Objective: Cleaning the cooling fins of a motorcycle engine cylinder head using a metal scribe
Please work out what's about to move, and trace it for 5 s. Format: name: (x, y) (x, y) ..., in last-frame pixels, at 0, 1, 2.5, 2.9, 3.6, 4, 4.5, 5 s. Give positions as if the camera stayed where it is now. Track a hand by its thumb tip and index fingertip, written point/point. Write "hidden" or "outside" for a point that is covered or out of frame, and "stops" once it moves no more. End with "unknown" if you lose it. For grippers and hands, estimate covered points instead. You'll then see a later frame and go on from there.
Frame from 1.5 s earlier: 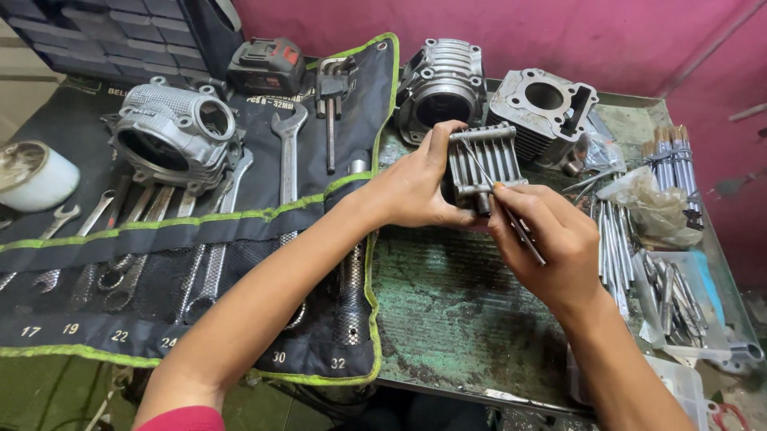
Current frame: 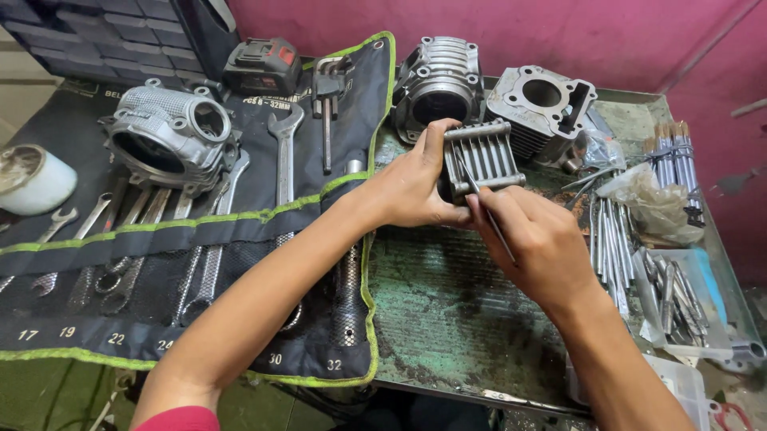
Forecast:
thin metal scribe: (487, 211) (492, 206) (539, 193) (502, 204) (495, 208) (489, 213) (495, 208) (504, 204)
right hand: (479, 204)/(480, 201) (485, 206)/(485, 199) (527, 194)/(539, 181) (492, 204)/(492, 201) (481, 207)/(486, 204) (475, 212)/(470, 193) (494, 218)/(480, 198) (496, 193)/(495, 200)

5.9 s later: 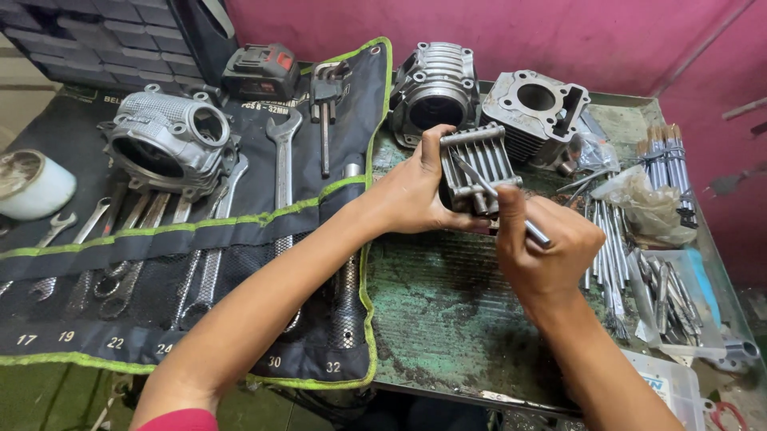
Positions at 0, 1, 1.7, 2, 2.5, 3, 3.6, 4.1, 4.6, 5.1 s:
thin metal scribe: (502, 201) (484, 202) (496, 210) (494, 205) (493, 203) (506, 202) (498, 205) (492, 205) (491, 199) (493, 208)
right hand: (503, 184)/(516, 245) (490, 200)/(492, 206) (481, 195)/(498, 218) (490, 198)/(491, 199) (489, 203)/(488, 202) (490, 197)/(489, 195) (498, 210)/(497, 202) (486, 201)/(504, 229) (491, 208)/(497, 201) (489, 200)/(522, 242)

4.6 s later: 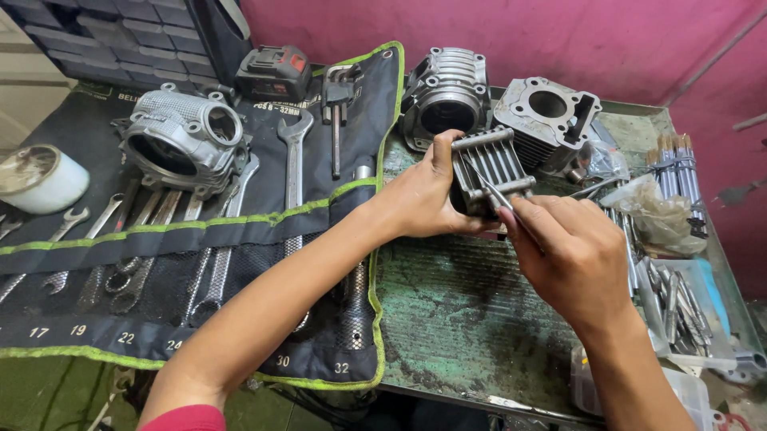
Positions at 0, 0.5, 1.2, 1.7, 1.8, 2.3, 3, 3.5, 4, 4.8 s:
thin metal scribe: (505, 205) (507, 213) (491, 221) (480, 220) (476, 217) (512, 210) (472, 217) (515, 208) (470, 217) (552, 223)
left hand: (491, 231)/(460, 137) (491, 234)/(463, 142) (484, 232)/(461, 145) (479, 222)/(465, 137) (473, 213)/(464, 139) (486, 228)/(468, 141) (470, 206)/(465, 136) (483, 225)/(468, 140) (459, 206)/(465, 138) (489, 232)/(467, 141)
right hand: (505, 213)/(511, 207) (503, 206)/(535, 248) (484, 231)/(483, 205) (481, 230)/(471, 215) (484, 236)/(467, 213) (504, 210)/(497, 199) (475, 231)/(461, 218) (501, 205)/(484, 195) (473, 233)/(457, 217) (541, 207)/(544, 187)

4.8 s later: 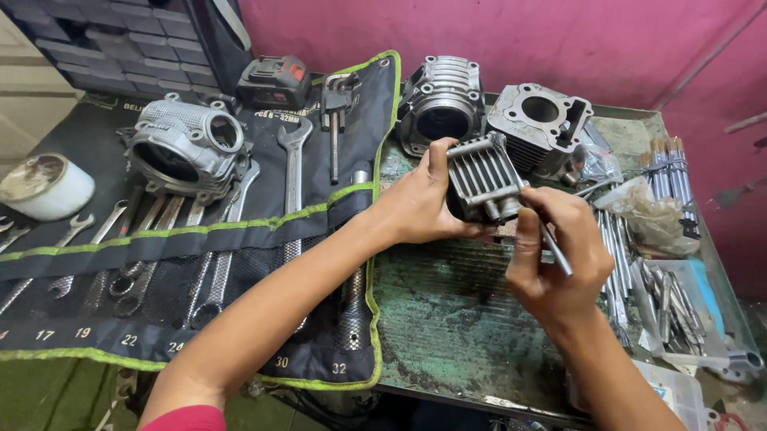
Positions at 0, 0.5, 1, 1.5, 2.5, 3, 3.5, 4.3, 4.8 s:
thin metal scribe: (537, 223) (512, 213) (497, 219) (526, 197) (482, 220) (518, 201) (535, 191) (519, 200) (521, 204)
right hand: (526, 208)/(528, 189) (502, 207)/(497, 200) (487, 224)/(481, 213) (522, 193)/(514, 186) (508, 257)/(474, 213) (512, 204)/(506, 189) (530, 192)/(519, 181) (512, 202)/(504, 191) (511, 199)/(506, 190)

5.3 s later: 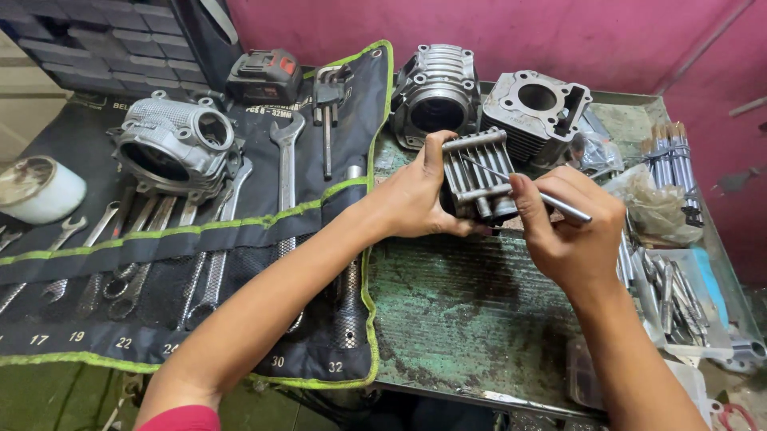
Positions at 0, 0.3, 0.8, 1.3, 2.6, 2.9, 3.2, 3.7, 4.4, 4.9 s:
thin metal scribe: (527, 189) (502, 195) (469, 212) (469, 214) (499, 204) (471, 211) (470, 212) (509, 212) (514, 211) (523, 207)
left hand: (476, 233)/(454, 143) (473, 232)/(453, 143) (474, 213)/(452, 141) (465, 216)/(454, 142) (479, 231)/(450, 143) (473, 214)/(450, 141) (462, 211)/(452, 141) (476, 225)/(453, 140) (477, 234)/(451, 144) (477, 239)/(455, 146)
right hand: (517, 178)/(519, 202) (491, 187)/(497, 190) (476, 226)/(466, 193) (478, 228)/(463, 206) (485, 197)/(489, 188) (479, 218)/(464, 192) (470, 227)/(456, 208) (501, 206)/(491, 182) (507, 218)/(502, 195) (516, 209)/(516, 195)

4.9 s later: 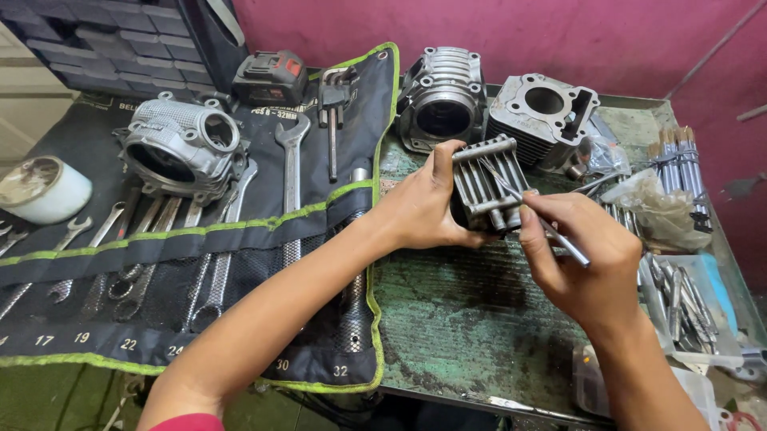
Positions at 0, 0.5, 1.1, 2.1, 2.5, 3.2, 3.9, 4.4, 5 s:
thin metal scribe: (532, 213) (555, 208) (508, 223) (493, 230) (540, 205) (506, 212) (545, 205) (556, 201) (570, 187)
right hand: (525, 214)/(525, 200) (545, 204)/(543, 202) (499, 222)/(500, 206) (494, 227)/(480, 200) (534, 200)/(532, 197) (508, 218)/(489, 199) (538, 206)/(539, 178) (550, 196)/(550, 187) (569, 177)/(561, 198)

